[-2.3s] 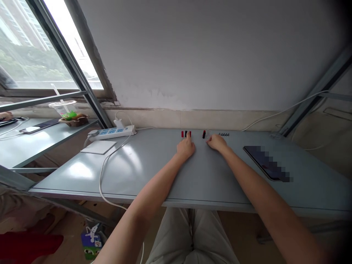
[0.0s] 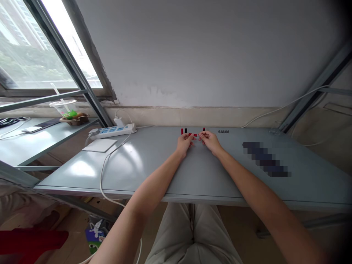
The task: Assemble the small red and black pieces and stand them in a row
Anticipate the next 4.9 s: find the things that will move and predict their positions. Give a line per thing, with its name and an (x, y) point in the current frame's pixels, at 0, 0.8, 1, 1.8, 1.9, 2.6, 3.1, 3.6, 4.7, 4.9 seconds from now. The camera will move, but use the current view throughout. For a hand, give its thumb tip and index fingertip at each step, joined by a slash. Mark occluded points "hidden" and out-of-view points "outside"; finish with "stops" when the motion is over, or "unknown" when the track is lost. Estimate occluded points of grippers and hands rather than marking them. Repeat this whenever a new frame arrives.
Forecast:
small red piece: (194, 136) (193, 136) (193, 136) (201, 134) stops
small black piece: (186, 131) (186, 131) (186, 131) (186, 131) (186, 131) (186, 131) hidden hidden (195, 134) (195, 135)
left hand: (194, 134)/(194, 136) (192, 134)/(192, 136) (194, 135)/(193, 137) (203, 137)/(203, 137) (203, 136)/(203, 137) (204, 137)/(201, 136) (189, 136)/(186, 121) (186, 134)/(188, 132) (191, 135)/(193, 133) (191, 136)/(193, 133)
right hand: (199, 133)/(199, 136) (204, 141)/(203, 140) (208, 139)/(208, 138) (208, 138)/(208, 139) (208, 138)/(208, 138) (207, 138)/(208, 138) (207, 138)/(208, 138) (208, 138)/(209, 138) (200, 134)/(199, 137) (199, 134)/(199, 136)

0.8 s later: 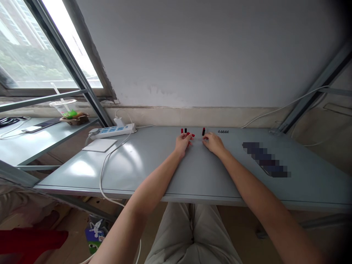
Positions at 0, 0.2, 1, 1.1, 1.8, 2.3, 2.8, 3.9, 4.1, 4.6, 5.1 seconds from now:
small red piece: (193, 136) (193, 136) (201, 134) stops
small black piece: (186, 131) (186, 131) (186, 131) (186, 131) (186, 131) hidden hidden (195, 134) stops
left hand: (192, 134)/(192, 136) (194, 135)/(193, 137) (202, 137)/(203, 137) (202, 136)/(203, 137) (203, 137)/(201, 136) (189, 136)/(186, 122) (186, 134)/(188, 133) (191, 136)/(193, 133) (191, 136)/(193, 133) (191, 136)/(193, 134) (194, 135)/(194, 135)
right hand: (204, 141)/(203, 140) (208, 139)/(208, 138) (208, 138)/(208, 139) (208, 138)/(208, 139) (206, 138)/(207, 138) (207, 138)/(207, 138) (207, 138)/(209, 138) (200, 134)/(199, 137) (199, 134)/(199, 136) (200, 139)/(199, 138) (200, 140)/(199, 138)

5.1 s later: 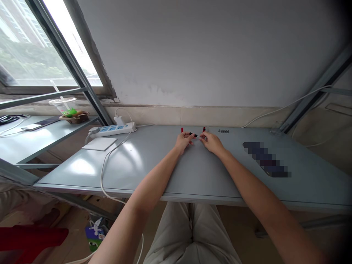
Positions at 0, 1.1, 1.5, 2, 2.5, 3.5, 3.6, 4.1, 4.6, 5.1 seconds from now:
small black piece: (195, 136) (196, 137) (200, 135) (203, 135) stops
small red piece: (182, 130) (182, 130) (182, 130) (182, 130) (182, 130) (186, 133) (190, 133) (191, 136) (193, 137) (194, 138)
left hand: (194, 134)/(194, 135) (197, 141)/(197, 139) (201, 139)/(201, 138) (204, 139)/(203, 139) (205, 139)/(203, 138) (185, 132)/(187, 132) (187, 131)/(189, 131) (188, 136)/(190, 135) (191, 136)/(192, 135) (192, 136)/(193, 137)
right hand: (201, 140)/(199, 137) (208, 140)/(209, 140) (208, 140)/(209, 140) (207, 139)/(208, 139) (207, 139)/(208, 139) (207, 139)/(208, 139) (207, 139)/(208, 139) (205, 136)/(206, 141) (198, 135)/(198, 138) (198, 140)/(197, 140)

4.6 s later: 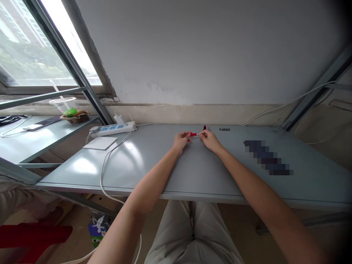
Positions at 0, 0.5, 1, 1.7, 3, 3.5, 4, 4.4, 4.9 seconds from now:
small red piece: (194, 135) (194, 137) (194, 135) (197, 138) stops
left hand: (191, 134)/(193, 133) (192, 134)/(194, 135) (197, 137)/(196, 136) (200, 141)/(200, 140) (200, 138)/(203, 138) (195, 137)/(195, 138) (197, 136)/(197, 137) stops
right hand: (199, 134)/(198, 136) (198, 139)/(197, 138) (198, 139)/(196, 137) (209, 139)/(210, 139) (208, 140)/(210, 138) (209, 139)/(210, 138) (210, 140)/(210, 139) (212, 139)/(211, 138) (212, 138)/(211, 137)

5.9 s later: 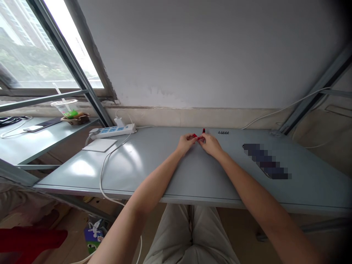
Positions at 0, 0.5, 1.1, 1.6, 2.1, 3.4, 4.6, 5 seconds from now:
small black piece: (203, 137) (203, 137) (203, 137) (203, 137) (203, 137) (198, 138) (199, 138) (192, 133)
small red piece: (196, 137) (183, 131) stops
left hand: (198, 138)/(198, 138) (185, 135)/(185, 136) (184, 136)/(183, 137) (198, 137)/(200, 133) (201, 139)/(203, 136) (196, 139)/(194, 139) (195, 137)/(194, 137) (176, 131)/(178, 131)
right hand: (199, 141)/(198, 140) (203, 140)/(200, 137) (210, 139)/(210, 141) (211, 141)/(214, 141) (208, 141)/(211, 140) (209, 141)/(209, 139) (202, 142)/(201, 140) (191, 140)/(192, 139)

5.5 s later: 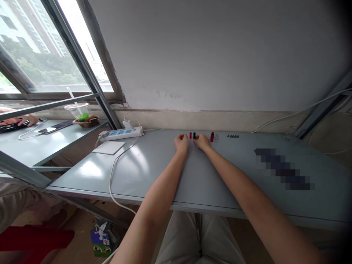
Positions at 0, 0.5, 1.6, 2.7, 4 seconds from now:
small red piece: (212, 139) (212, 139) (212, 139) (205, 139) (204, 140)
left hand: (186, 135)/(187, 136) (187, 136)/(188, 136) (210, 146)/(211, 135) (202, 142)/(201, 142) (201, 140)/(200, 141)
right hand: (195, 140)/(194, 140) (194, 140)/(195, 140) (216, 150)/(216, 144) (212, 147)/(213, 142) (217, 139)/(217, 139)

